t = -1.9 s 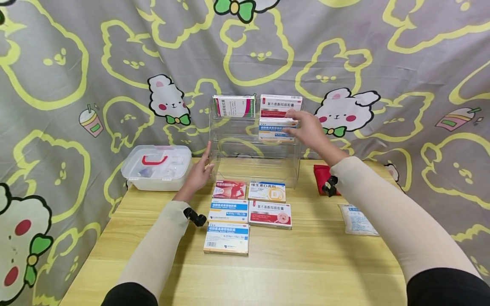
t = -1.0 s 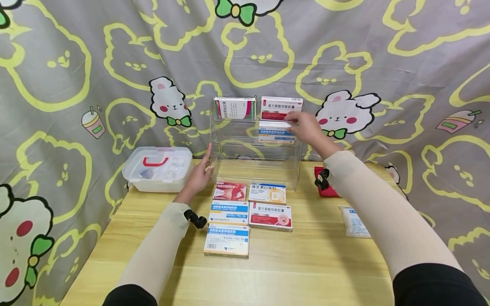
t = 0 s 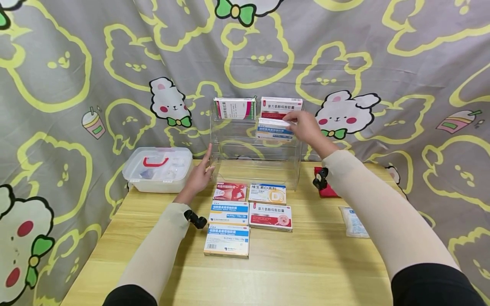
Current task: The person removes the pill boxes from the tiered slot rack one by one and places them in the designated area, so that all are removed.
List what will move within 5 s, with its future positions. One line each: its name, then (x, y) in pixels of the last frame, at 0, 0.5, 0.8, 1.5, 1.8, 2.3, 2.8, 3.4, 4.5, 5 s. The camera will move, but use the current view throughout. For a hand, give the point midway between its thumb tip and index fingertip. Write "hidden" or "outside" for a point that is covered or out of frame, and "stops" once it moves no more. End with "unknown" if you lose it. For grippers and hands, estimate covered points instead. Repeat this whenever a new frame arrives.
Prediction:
blue, white and orange pill box: (275, 130) (274, 123) (272, 122) (271, 144) (272, 162) (271, 192) (275, 226) (279, 254) stops
right hand: (286, 123) (284, 116) (283, 115) (283, 137) (282, 154) (282, 186) (286, 217) (288, 239) (288, 247) (290, 246)

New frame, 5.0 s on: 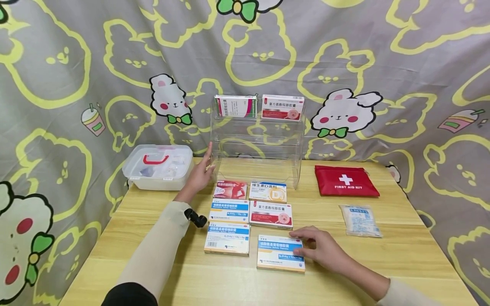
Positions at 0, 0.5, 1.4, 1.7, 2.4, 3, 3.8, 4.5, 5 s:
blue, white and orange pill box: (280, 253) (280, 252) (275, 243) stops
right hand: (291, 245) (287, 262) (281, 251) (279, 249) (278, 247) (274, 209) (261, 135) (257, 93) (254, 96)

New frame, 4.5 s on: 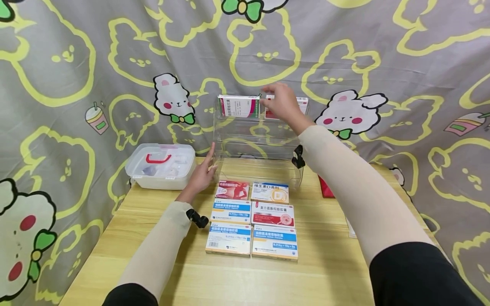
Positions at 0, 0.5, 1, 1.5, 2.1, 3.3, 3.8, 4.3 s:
white, magenta and green pill box: (239, 106) (239, 107) (239, 107) (239, 107) (241, 100) (240, 92) (255, 123) (277, 159)
right hand: (261, 93) (258, 96) (256, 97) (256, 98) (259, 93) (262, 85) (279, 113) (301, 149)

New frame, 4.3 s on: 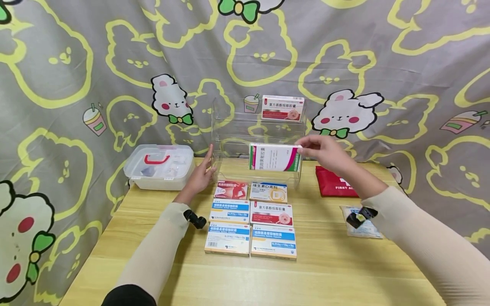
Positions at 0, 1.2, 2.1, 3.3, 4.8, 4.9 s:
white, magenta and green pill box: (275, 158) (318, 227) (328, 249) (325, 254) (320, 241) (320, 241)
right hand: (298, 149) (340, 219) (348, 243) (342, 248) (326, 250) (326, 250)

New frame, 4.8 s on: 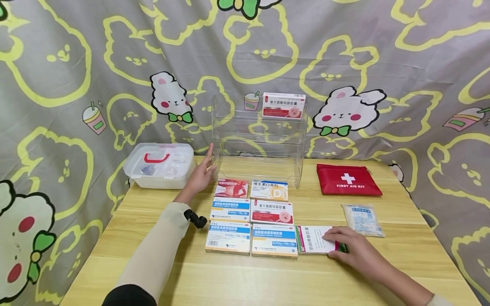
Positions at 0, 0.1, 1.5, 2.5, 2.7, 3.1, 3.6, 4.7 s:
white, magenta and green pill box: (321, 240) (321, 240) (320, 227) (316, 217) stops
right hand: (327, 249) (327, 249) (325, 236) (321, 224) (321, 223) (320, 209) (315, 177) (306, 95)

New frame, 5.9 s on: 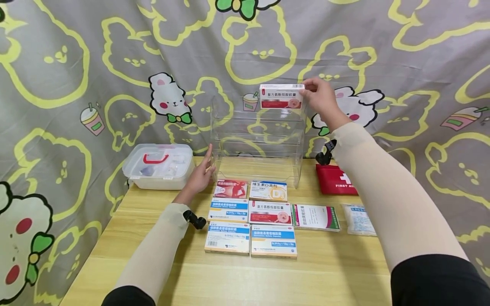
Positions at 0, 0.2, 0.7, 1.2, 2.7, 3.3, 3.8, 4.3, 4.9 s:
red and white pill box: (282, 96) (284, 91) (283, 104) (288, 141) (322, 236) (331, 253) (327, 254) stops
right hand: (302, 85) (306, 79) (306, 94) (311, 132) (346, 227) (353, 243) (344, 249) (343, 248) (334, 260)

